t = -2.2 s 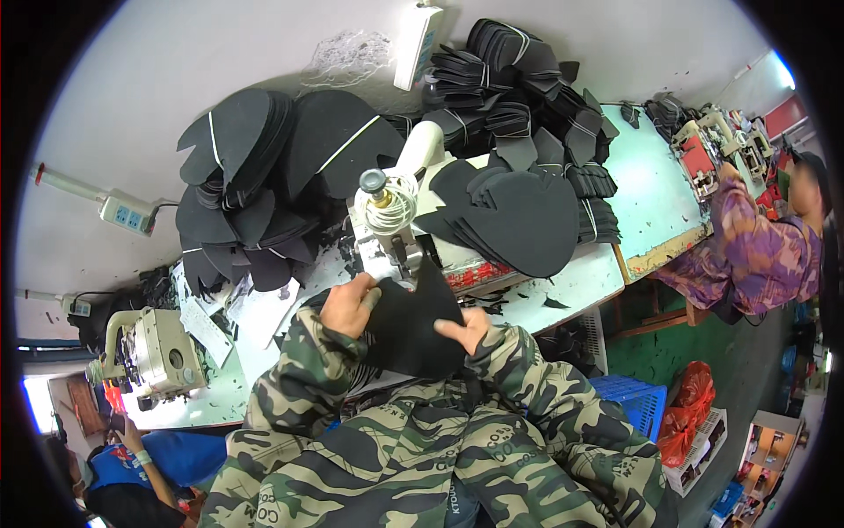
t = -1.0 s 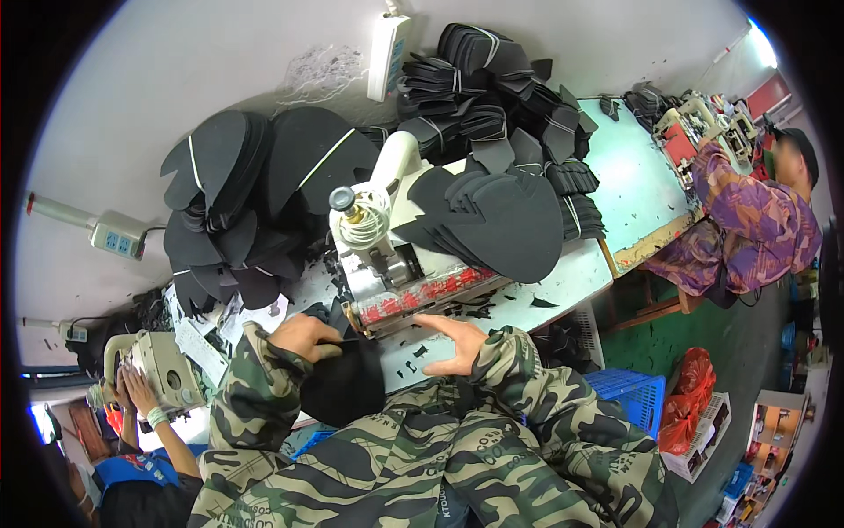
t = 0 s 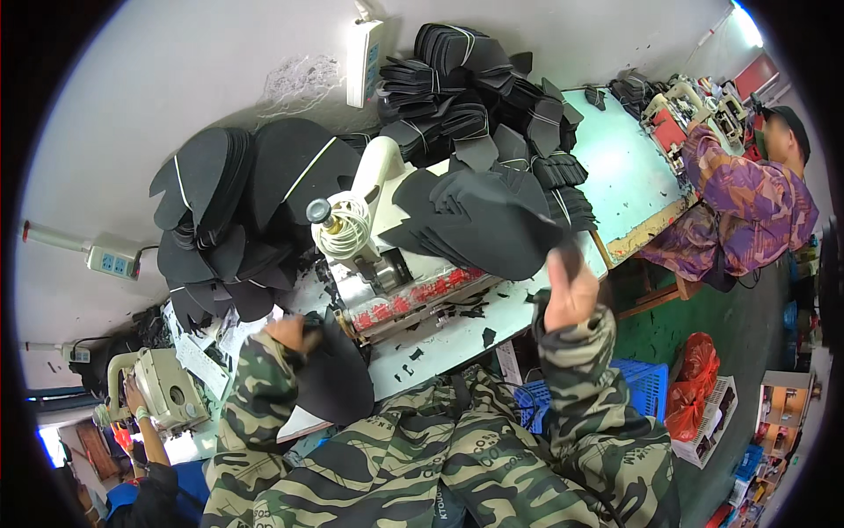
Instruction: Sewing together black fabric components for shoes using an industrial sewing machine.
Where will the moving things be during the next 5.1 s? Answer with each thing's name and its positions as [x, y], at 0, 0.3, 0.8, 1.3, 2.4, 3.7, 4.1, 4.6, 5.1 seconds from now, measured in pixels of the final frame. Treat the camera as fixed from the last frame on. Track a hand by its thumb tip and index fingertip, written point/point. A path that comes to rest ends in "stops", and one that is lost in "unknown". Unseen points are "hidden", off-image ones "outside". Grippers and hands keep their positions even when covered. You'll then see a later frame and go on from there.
black fabric shoe piece: [334, 375] [336, 374] [393, 335] [507, 220] [505, 228] hidden hidden hidden hidden
black fabric shoe piece: hidden hidden hidden [324, 366] [404, 330] [503, 227] hidden hidden hidden
black fabric shoe piece: hidden hidden hidden hidden hidden [401, 332] [526, 233] [500, 228] [500, 228]
black fabric shoe piece: hidden hidden hidden hidden hidden hidden [331, 364] [385, 366] [401, 336]
left hand: [314, 329]/[302, 320] [321, 369]/[317, 354] [359, 299]/[357, 301] [303, 330]/[290, 320] [354, 285]/[355, 291] [363, 288]/[364, 286] [306, 316]/[296, 312] [360, 345]/[364, 333] [372, 288]/[369, 294]
right hand: [525, 273]/[523, 245] [446, 336]/[440, 296] [420, 319]/[417, 319] [536, 280]/[534, 239] [421, 351]/[414, 347] [420, 320]/[414, 319] [526, 272]/[526, 246] [427, 367]/[414, 337] [420, 346]/[414, 352]

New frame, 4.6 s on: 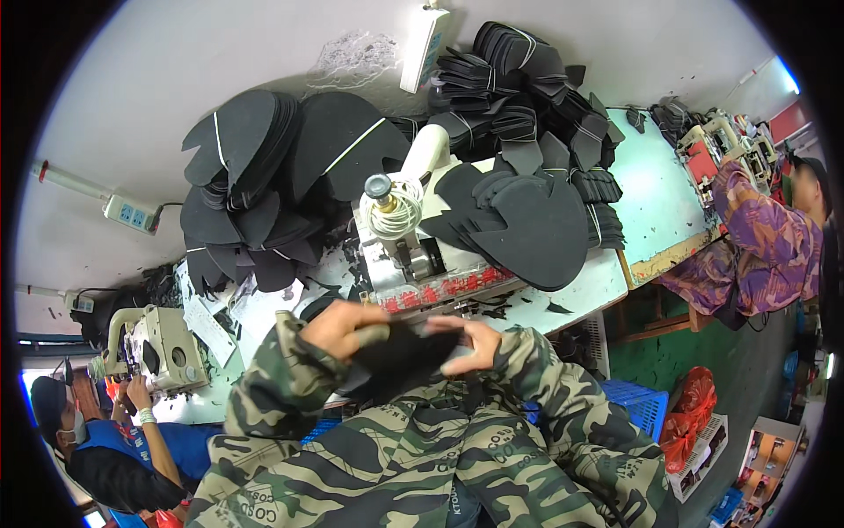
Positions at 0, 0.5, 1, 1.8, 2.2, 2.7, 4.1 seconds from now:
black fabric shoe piece: [400, 356] [419, 328] [535, 225] [532, 226] [532, 226] hidden hidden
black fabric shoe piece: hidden hidden [338, 350] [418, 321] [598, 262] [531, 231] hidden
black fabric shoe piece: hidden hidden hidden hidden [339, 351] [351, 357] [537, 229]
left hand: [380, 332]/[385, 320] [396, 276]/[391, 282] [310, 319]/[303, 311] [390, 272]/[385, 275] [327, 283]/[315, 281] [342, 345]/[344, 336] [320, 332]/[317, 321]
right hand: [444, 362]/[433, 331] [439, 340]/[431, 346] [550, 278]/[550, 240] [440, 314]/[434, 309] [568, 280]/[564, 253] [451, 347]/[447, 307] [496, 315]/[505, 274]

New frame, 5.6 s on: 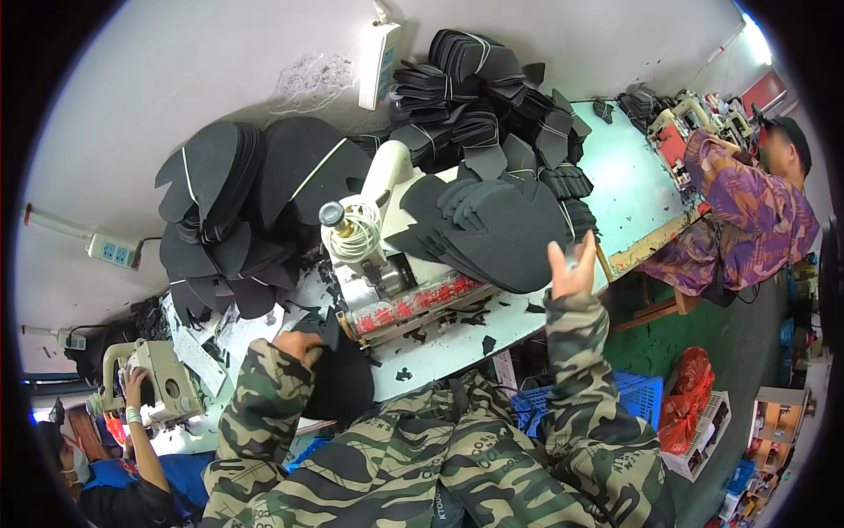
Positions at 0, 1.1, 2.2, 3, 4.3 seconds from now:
black fabric shoe piece: [338, 375] [407, 335] [516, 233] hidden hidden
black fabric shoe piece: hidden hidden [396, 336] [518, 235] hidden
black fabric shoe piece: hidden hidden hidden [328, 366] [512, 245]
left hand: [319, 354]/[321, 339] [368, 285]/[368, 280] [362, 300]/[358, 299] [299, 338]/[293, 332] [307, 309]/[297, 315]
right hand: [546, 248]/[577, 233] [415, 348]/[407, 351] [423, 325]/[419, 324] [491, 314]/[495, 273] [532, 287]/[533, 258]

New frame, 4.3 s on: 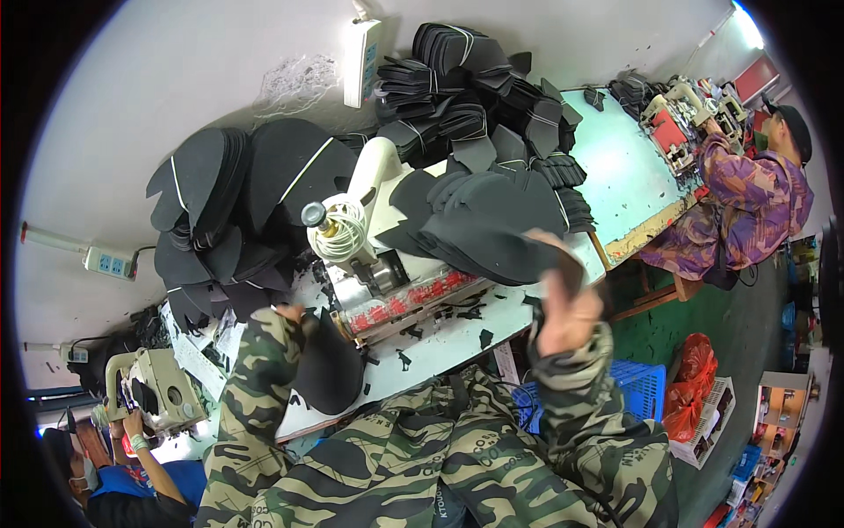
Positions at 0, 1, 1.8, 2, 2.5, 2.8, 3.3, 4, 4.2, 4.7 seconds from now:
black fabric shoe piece: [327, 368] [399, 334] [517, 233] [505, 228] [505, 228] [505, 228] hidden hidden hidden hidden
black fabric shoe piece: hidden hidden [329, 358] [330, 376] [394, 337] [405, 333] [512, 227] [512, 227] [512, 227] hidden
black fabric shoe piece: hidden hidden hidden hidden hidden hidden [328, 359] [394, 335] [399, 335] [509, 229]
left hand: [305, 309]/[296, 315] [366, 291]/[362, 292] [294, 330]/[287, 327] [335, 361]/[345, 356] [359, 294]/[355, 293] [368, 284]/[365, 293] [291, 332]/[287, 329] [361, 293]/[357, 293] [362, 287]/[361, 296] [295, 332]/[289, 329]
right hand: [528, 280]/[529, 250] [417, 341]/[414, 332] [536, 241]/[572, 218] [472, 311]/[490, 248] [415, 321]/[410, 320] [409, 350]/[405, 358] [476, 305]/[479, 268] [417, 316]/[412, 316] [412, 356]/[406, 359] [477, 295]/[484, 255]

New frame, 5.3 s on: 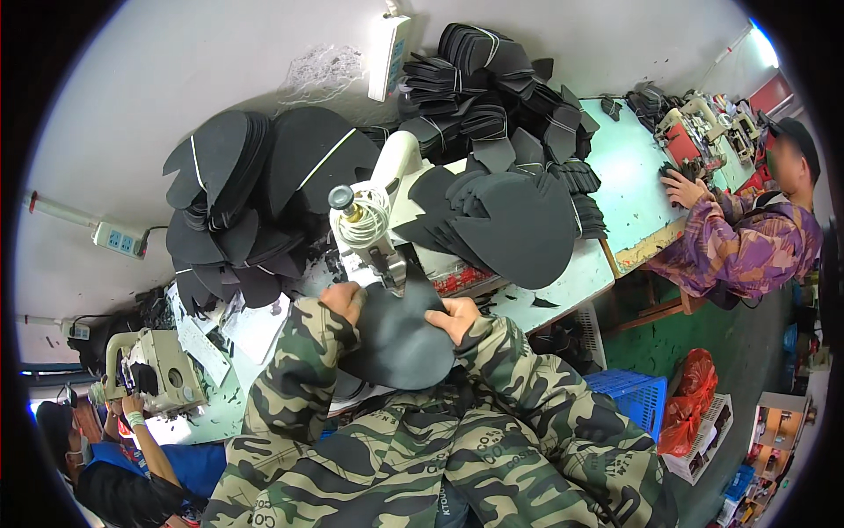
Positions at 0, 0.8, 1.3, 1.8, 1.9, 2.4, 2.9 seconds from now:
black fabric shoe piece: [400, 335] [523, 229] [525, 227] [525, 227] [525, 227] hidden hidden
black fabric shoe piece: hidden [335, 354] [407, 334] [415, 325] [422, 319] [523, 225] [523, 225]
black fabric shoe piece: hidden hidden hidden hidden hidden [335, 353] [354, 367]
left hand: [362, 294]/[359, 291] [311, 325]/[306, 317] [364, 309]/[370, 302] [378, 278]/[374, 285] [356, 274]/[356, 276] [306, 315]/[303, 312] [359, 350]/[364, 343]
right hand: [426, 314]/[422, 318] [505, 283]/[513, 246] [430, 328]/[426, 326] [420, 347]/[415, 356] [438, 337]/[433, 321] [487, 296]/[494, 254] [437, 366]/[429, 308]

